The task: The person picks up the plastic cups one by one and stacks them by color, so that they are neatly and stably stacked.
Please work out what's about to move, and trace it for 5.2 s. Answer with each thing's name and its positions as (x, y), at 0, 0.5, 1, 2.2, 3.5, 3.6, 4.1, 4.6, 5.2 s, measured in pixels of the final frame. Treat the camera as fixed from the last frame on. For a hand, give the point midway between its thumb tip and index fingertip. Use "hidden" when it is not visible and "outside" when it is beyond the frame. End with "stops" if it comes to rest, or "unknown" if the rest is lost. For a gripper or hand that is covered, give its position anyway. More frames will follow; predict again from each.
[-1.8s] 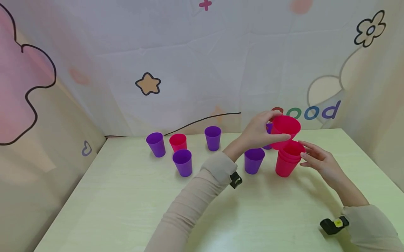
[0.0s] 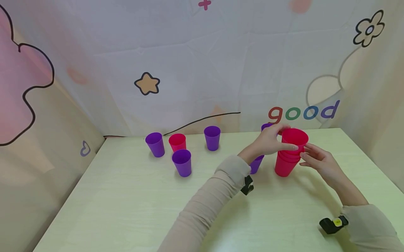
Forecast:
left hand: (290, 137) (289, 140) (288, 143) (280, 142) (248, 152) (244, 152) (224, 149) (204, 146) (187, 140)

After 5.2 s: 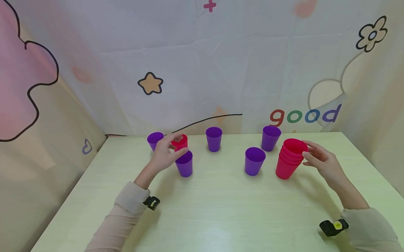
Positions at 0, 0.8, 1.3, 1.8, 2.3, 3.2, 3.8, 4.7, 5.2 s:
red plastic cup: (181, 143) (181, 143) (180, 142) (180, 140) (180, 136) (194, 135) (207, 136) (233, 136) (251, 134)
left hand: (189, 140) (183, 136) (184, 137) (184, 136) (184, 130) (197, 128) (209, 129) (234, 128) (252, 126)

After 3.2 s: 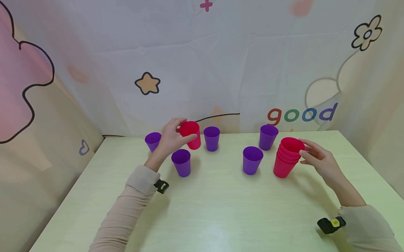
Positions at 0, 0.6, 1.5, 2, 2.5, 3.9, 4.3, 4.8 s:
red plastic cup: (191, 135) (203, 136) (229, 135) (247, 133) (261, 132) (296, 131) (298, 133) (295, 136)
left hand: (195, 127) (207, 128) (232, 128) (249, 125) (262, 123) (297, 122) (300, 123) (296, 128)

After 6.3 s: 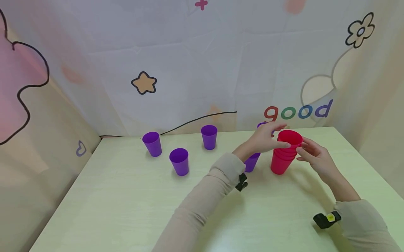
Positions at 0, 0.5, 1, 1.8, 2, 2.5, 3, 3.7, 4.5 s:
left hand: (285, 135) (264, 137) (242, 144) (200, 153) (191, 155) (182, 154) stops
right hand: (291, 141) (291, 141) (291, 141) (291, 141) (291, 141) (294, 139) (299, 138) (273, 150) (256, 150)

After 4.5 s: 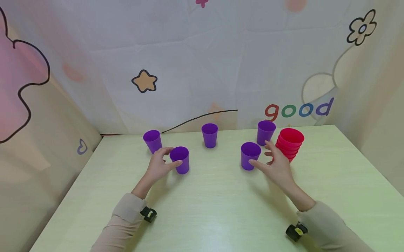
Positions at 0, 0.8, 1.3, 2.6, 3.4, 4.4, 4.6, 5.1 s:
purple plastic cup: (250, 155) (250, 155) (250, 155) (223, 149) (208, 143) (192, 138) (188, 138) (182, 140)
right hand: (256, 149) (250, 148) (250, 148) (222, 142) (208, 136) (193, 132) (189, 133) (183, 135)

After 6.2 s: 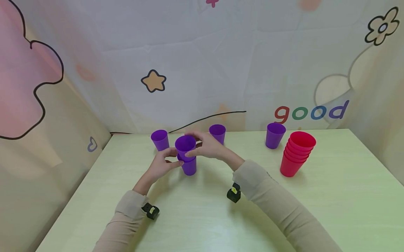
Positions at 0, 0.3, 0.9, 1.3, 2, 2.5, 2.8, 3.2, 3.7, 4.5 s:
right hand: (188, 143) (189, 145) (190, 148) (189, 151) (198, 147) (211, 141) (217, 134) (220, 129) (220, 129) (217, 131)

